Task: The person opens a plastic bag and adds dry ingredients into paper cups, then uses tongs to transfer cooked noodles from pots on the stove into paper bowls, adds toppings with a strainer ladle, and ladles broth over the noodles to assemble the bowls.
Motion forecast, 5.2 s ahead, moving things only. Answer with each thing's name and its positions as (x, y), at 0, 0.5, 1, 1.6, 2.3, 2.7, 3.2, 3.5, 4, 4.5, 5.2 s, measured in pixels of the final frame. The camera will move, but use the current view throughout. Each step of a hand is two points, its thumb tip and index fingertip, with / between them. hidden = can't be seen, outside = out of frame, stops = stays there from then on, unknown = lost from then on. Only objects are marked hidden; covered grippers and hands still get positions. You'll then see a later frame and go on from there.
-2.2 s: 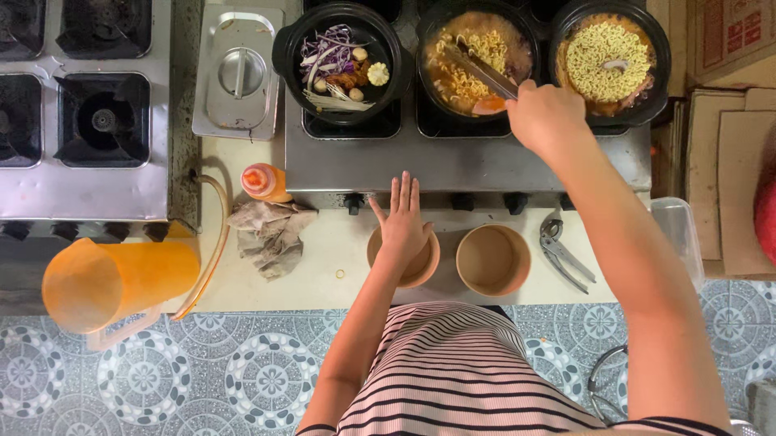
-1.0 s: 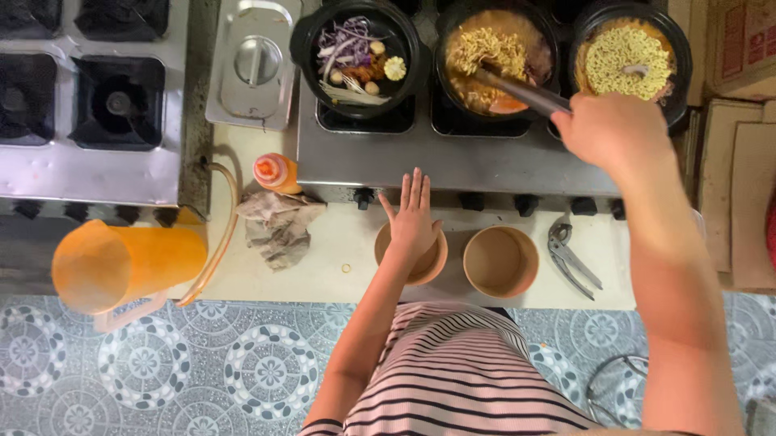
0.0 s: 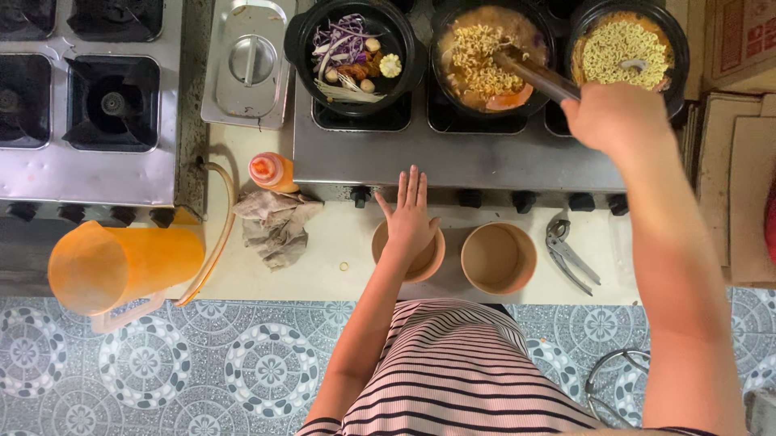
metal tongs: (543, 79) (515, 88) (548, 88) (556, 96) (517, 89) (554, 86) (545, 82) (571, 83) (539, 97) (559, 86) (517, 96)
clump of cooked noodles: (481, 58) (481, 49) (483, 52) (485, 52) (481, 42) (481, 53) (483, 59) (487, 54) (482, 47) stops
right hand: (569, 104)/(590, 110) (539, 116)/(558, 124) (565, 119)/(563, 142) (576, 125)/(605, 131) (538, 114)/(556, 124) (569, 111)/(567, 134) (570, 112)/(586, 123) (596, 122)/(624, 128) (569, 125)/(580, 141) (580, 115)/(603, 125) (536, 122)/(560, 118)

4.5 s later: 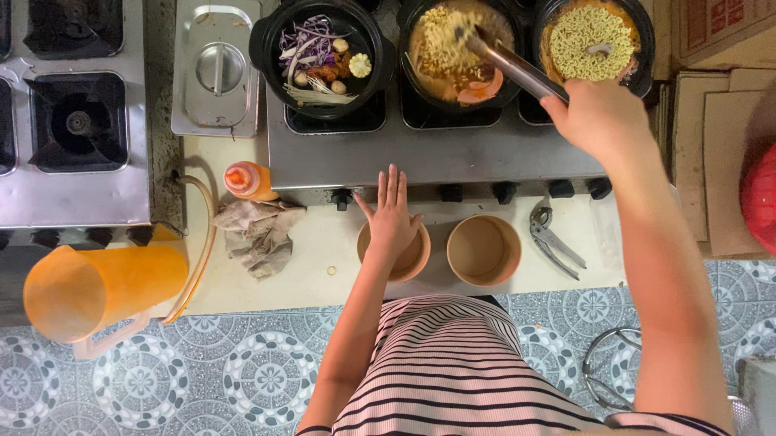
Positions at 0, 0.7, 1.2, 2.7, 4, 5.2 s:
metal tongs: (524, 73) (485, 85) (470, 45) (540, 68) (525, 80) (528, 75)
brown paper bowl: (394, 248) (394, 248) (394, 248) (394, 248) (395, 249) (418, 210)
clump of cooked noodles: (449, 39) (446, 40) (449, 51) (456, 46) (452, 55) (457, 42)
left hand: (423, 214)/(400, 166) (424, 215)/(401, 167) (423, 216)/(401, 168) (424, 215)/(403, 167) (418, 209)/(402, 176) (379, 221)/(375, 200)
right hand: (546, 100)/(570, 108) (505, 110)/(528, 104) (496, 81)/(518, 77) (553, 91)/(552, 109) (549, 105)/(578, 95) (541, 100)/(544, 119)

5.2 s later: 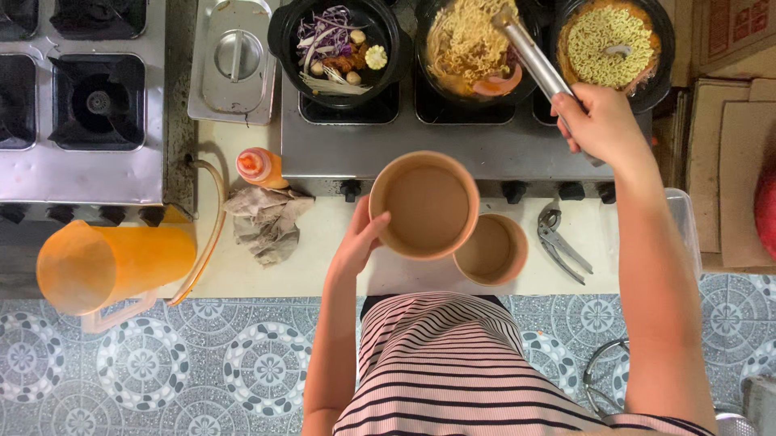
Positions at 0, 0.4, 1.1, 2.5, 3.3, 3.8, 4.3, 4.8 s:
metal tongs: (543, 73) (577, 44) (623, 18) (568, 75) (503, 136) (552, 140) (540, 95) (502, 91)
brown paper bowl: (424, 205) (435, 137) (414, 95) (481, 53) (440, 146) (426, 184) (408, 246) (407, 240)
clump of cooked noodles: (473, 36) (488, 21) outside (473, 67) (427, 157) (425, 187) (404, 250) (410, 242)
left hand: (384, 213)/(382, 193) (401, 145)/(380, 136) (392, 92)/(352, 89) (446, 73)/(415, 57) (411, 160)/(385, 132) (393, 199)/(380, 172) (382, 235)/(377, 217) (383, 222)/(372, 209)
right hand: (555, 98)/(557, 118) (590, 73)/(590, 100) (628, 35)/(622, 67) (612, 105)/(639, 77) (560, 158)/(608, 130) (605, 167)/(625, 145) (562, 148)/(575, 128) (527, 127)/(536, 100)

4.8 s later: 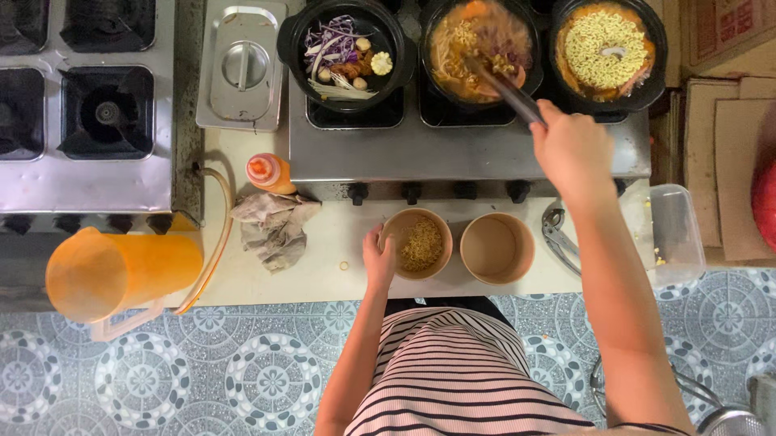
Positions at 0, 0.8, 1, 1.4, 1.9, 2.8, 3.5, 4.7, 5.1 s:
metal tongs: (509, 93) (505, 85) (520, 77) (517, 91) (535, 90) (523, 105) (529, 101) (592, 164) (568, 189)
brown paper bowl: (416, 243) (418, 241) (417, 224) (432, 181) (438, 168) (441, 163) (443, 161) (443, 164) (444, 187)
clump of cooked noodles: (420, 245) (423, 240) (428, 222) (434, 177) (434, 168) (437, 163) (437, 162) (438, 167) (442, 191)
left hand: (393, 225)/(381, 213) (388, 224)/(383, 222) (384, 234)/(385, 231) (400, 206)/(403, 200) (409, 190)/(400, 185) (419, 187)/(404, 180) (418, 184)/(404, 178) (421, 185)/(407, 178) (416, 212)/(407, 202)
right hand: (535, 127)/(542, 102) (529, 113)/(535, 90) (548, 110)/(555, 92) (536, 118)/(540, 99) (561, 134)/(566, 112) (545, 151)/(547, 131) (550, 149)/(552, 128) (594, 210)/(580, 212) (565, 236)/(551, 236)

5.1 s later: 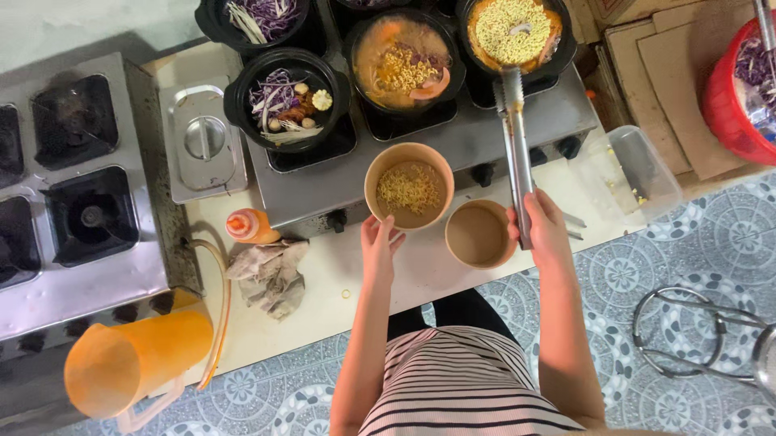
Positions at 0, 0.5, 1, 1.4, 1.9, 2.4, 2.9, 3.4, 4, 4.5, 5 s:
metal tongs: (517, 151) (463, 110) (483, 66) (535, 60) (533, 63) (540, 27) (521, 47) (596, 17) (557, 42) (556, 39) (539, 36)
brown paper bowl: (409, 185) (411, 187) (436, 174) (474, 162) (487, 157) (490, 154) (491, 152) (493, 153) stops
clump of cooked noodles: (407, 189) (410, 190) (434, 177) (469, 163) (483, 158) (484, 156) (486, 154) (488, 155) stops
round instant noodle block: (512, 28) (512, 28) (512, 28) (512, 21) (514, 15) (523, 15) (524, 17) (525, 21) (511, 35) (501, 39) (511, 36)
left hand: (389, 215)/(381, 210) (393, 219)/(383, 213) (423, 209)/(409, 204) (460, 195)/(441, 192) (474, 191)/(455, 187) (474, 188)/(457, 185) (476, 186)/(457, 183) (477, 186)/(459, 183) stops
right hand: (528, 194)/(517, 198) (492, 156)/(497, 134) (524, 94)/(522, 71) (568, 92)/(572, 70) (562, 92)/(570, 81) (577, 56)/(578, 32) (550, 78)/(546, 50) (632, 40)/(629, 28) (584, 69)/(586, 57) (586, 71)/(591, 48) (572, 66)/(573, 47)

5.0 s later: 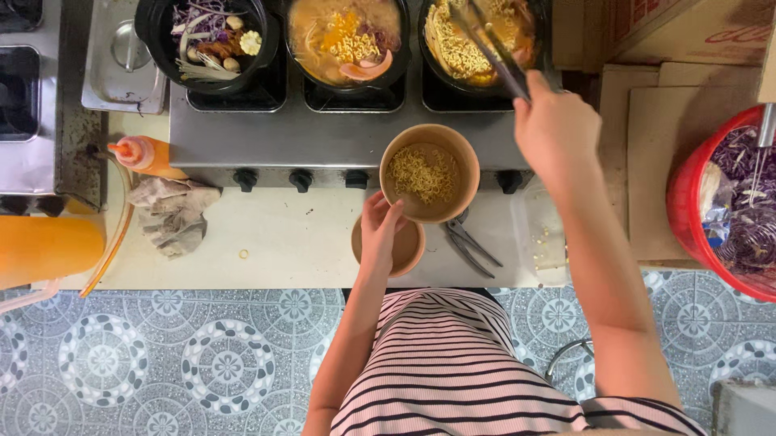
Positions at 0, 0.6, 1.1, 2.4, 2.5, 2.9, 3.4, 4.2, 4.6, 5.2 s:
metal tongs: (497, 53) (512, 47) (521, 40) (478, 73) (481, 78) (463, 77) (385, 77) (400, 61) (400, 61) (382, 57)
brown paper bowl: (429, 172) (430, 173) (433, 173) (410, 173) (407, 175) (352, 192) (319, 240) (313, 238) (313, 238) (328, 233)
clump of cooked noodles: (422, 173) (423, 173) (426, 174) (405, 175) (401, 178) (352, 187) (318, 237) (312, 228) (316, 227) (323, 225)
round instant noodle block: (467, 44) (476, 44) (472, 45) (484, 27) stops
left hand: (397, 203)/(386, 192) (397, 203)/(388, 191) (399, 202)/(390, 191) (381, 205)/(371, 196) (377, 207)/(366, 197) (320, 218)/(316, 206) (289, 232)/(291, 224) (367, 176)/(355, 185) (340, 188)/(326, 174) (302, 237)/(308, 233)
right hand: (521, 102)/(532, 79) (538, 86)/(548, 69) (544, 76)/(555, 69) (503, 114)/(511, 107) (502, 117)/(510, 103) (486, 137)/(492, 117) (403, 104)/(411, 82) (428, 90)/(439, 75) (420, 83)/(430, 73) (410, 92)/(414, 75)

